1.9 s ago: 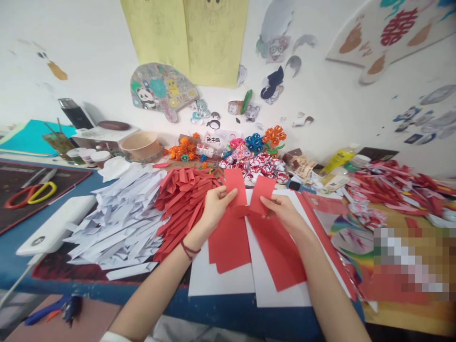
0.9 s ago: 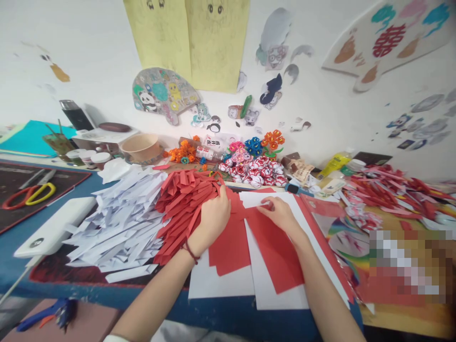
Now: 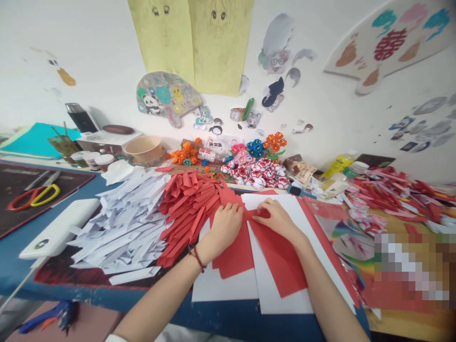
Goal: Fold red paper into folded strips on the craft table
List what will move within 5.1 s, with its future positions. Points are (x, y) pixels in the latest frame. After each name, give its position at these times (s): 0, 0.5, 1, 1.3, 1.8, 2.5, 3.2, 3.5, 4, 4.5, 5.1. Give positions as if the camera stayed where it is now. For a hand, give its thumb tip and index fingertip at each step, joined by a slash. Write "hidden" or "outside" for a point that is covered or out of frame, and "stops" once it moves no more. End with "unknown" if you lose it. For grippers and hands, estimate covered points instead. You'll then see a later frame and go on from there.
large red paper sheet: (279, 253) (280, 258) (286, 244) (283, 248) (256, 204) (254, 202) (254, 207) (257, 206) (252, 207) stops
left hand: (239, 218)/(241, 215) (237, 218)/(241, 215) (250, 219)/(250, 208) (259, 223)/(257, 230) (231, 193)/(227, 186) (251, 208)/(250, 195) (245, 197)/(243, 195) (246, 195)/(249, 196) (244, 198)/(242, 199) stops
right hand: (254, 216)/(259, 214) (253, 212)/(256, 211) (270, 198)/(273, 204) (274, 195)/(274, 195) (264, 206)/(254, 204) (260, 214)/(258, 197) (260, 207)/(258, 210) (264, 205)/(260, 209) (262, 208)/(258, 213) stops

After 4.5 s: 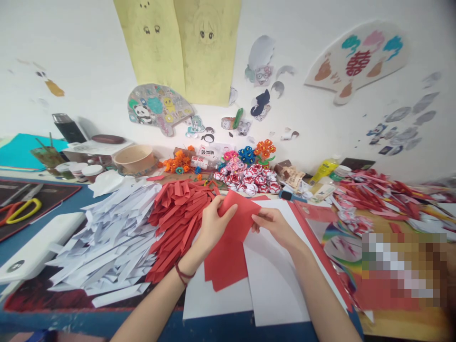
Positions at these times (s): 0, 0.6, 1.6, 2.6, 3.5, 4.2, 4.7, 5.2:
left hand: (235, 205)/(233, 203) (234, 206)/(233, 203) (238, 209)/(235, 203) (238, 209)/(235, 204) (240, 209)/(235, 205) (244, 218)/(238, 208) stops
right hand: (254, 215)/(248, 220) (255, 217)/(250, 223) (253, 217)/(255, 228) (254, 218)/(252, 229) (253, 219)/(254, 229) (258, 211)/(258, 222) stops

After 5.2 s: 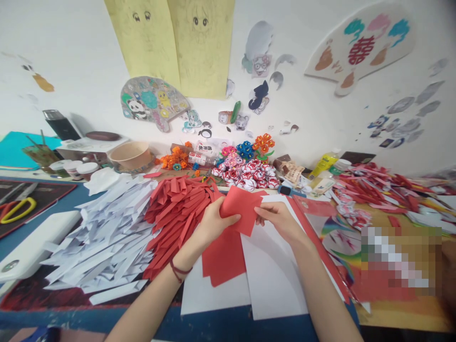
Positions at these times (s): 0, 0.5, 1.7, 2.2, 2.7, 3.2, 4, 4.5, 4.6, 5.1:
large red paper sheet: (241, 210) (242, 208) (243, 215) (243, 215) (240, 216) (237, 220) (241, 219) (244, 217) (242, 216) (241, 224)
left hand: (240, 215)/(236, 204) (240, 214)/(235, 208) (233, 207)/(229, 211) (232, 206)/(227, 208) (229, 203)/(226, 204) (226, 197)/(226, 202) (223, 197)/(222, 208) (229, 201)/(217, 213) (228, 201)/(219, 213) (232, 202)/(228, 205)

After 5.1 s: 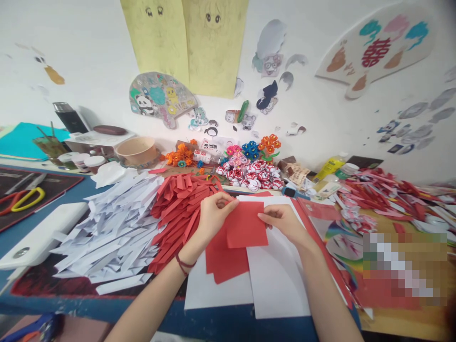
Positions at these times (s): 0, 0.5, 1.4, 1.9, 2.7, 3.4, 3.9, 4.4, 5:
large red paper sheet: (247, 223) (246, 222) (245, 222) (244, 215) (246, 214) (253, 200) stops
left hand: (238, 201)/(234, 204) (243, 204)/(239, 202) (246, 207)/(243, 208) unknown
right hand: (259, 215)/(262, 222) (259, 214)/(262, 220) (258, 216)/(260, 224) (257, 226)/(257, 232) (257, 220)/(260, 228) (264, 208)/(260, 212) (266, 206)/(265, 217) stops

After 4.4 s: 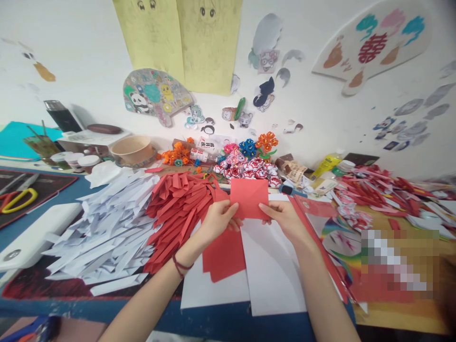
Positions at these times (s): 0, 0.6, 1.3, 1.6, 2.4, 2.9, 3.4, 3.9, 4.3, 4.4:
large red paper sheet: (249, 199) (249, 199) (245, 204) (240, 211) (241, 213) (239, 219) (238, 228) (242, 223) (253, 202) (252, 201)
left hand: (241, 203)/(239, 215) (241, 204)/(239, 215) (241, 203)/(240, 199) (237, 201)/(234, 200) (236, 204)/(235, 203) (239, 209)/(236, 211) (240, 211)/(237, 213) (240, 209)/(238, 204) (249, 213)/(243, 201) (250, 216)/(245, 207)
right hand: (261, 205)/(262, 216) (261, 205)/(263, 217) (257, 210)/(263, 222) (252, 215)/(263, 230) (253, 216)/(265, 229) (250, 220)/(264, 233) (250, 226)/(259, 236) (250, 221)/(257, 230) (260, 206)/(258, 208) (260, 206)/(256, 207)

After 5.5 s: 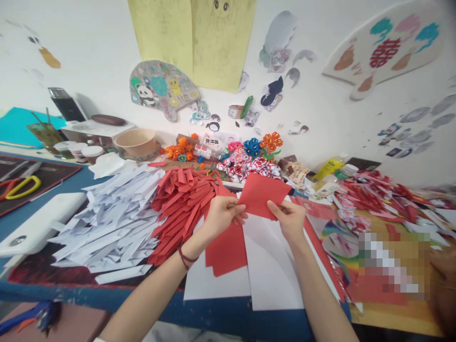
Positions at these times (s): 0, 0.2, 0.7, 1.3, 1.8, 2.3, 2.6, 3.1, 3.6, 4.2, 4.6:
large red paper sheet: (263, 197) (262, 196) (262, 196) (261, 198) (257, 200) (256, 200) (255, 200) (256, 201) (253, 205) (246, 210) (245, 212)
left hand: (249, 206)/(246, 215) (246, 204)/(244, 213) (246, 201)/(243, 212) (245, 205)/(240, 210) (245, 204)/(235, 211) (242, 201)/(237, 211) (243, 200)/(235, 211) (240, 197)/(235, 209) (238, 197)/(230, 209) (235, 199)/(223, 210) (234, 199)/(223, 209)
right hand: (269, 203)/(267, 203) (267, 203)/(265, 203) (268, 203)/(265, 203) (266, 204)/(264, 204) (265, 205)/(263, 205) (263, 206)/(261, 208) (263, 206)/(261, 210) (263, 207)/(263, 213) (260, 209)/(260, 214) (254, 214)/(253, 221) (252, 215)/(253, 223)

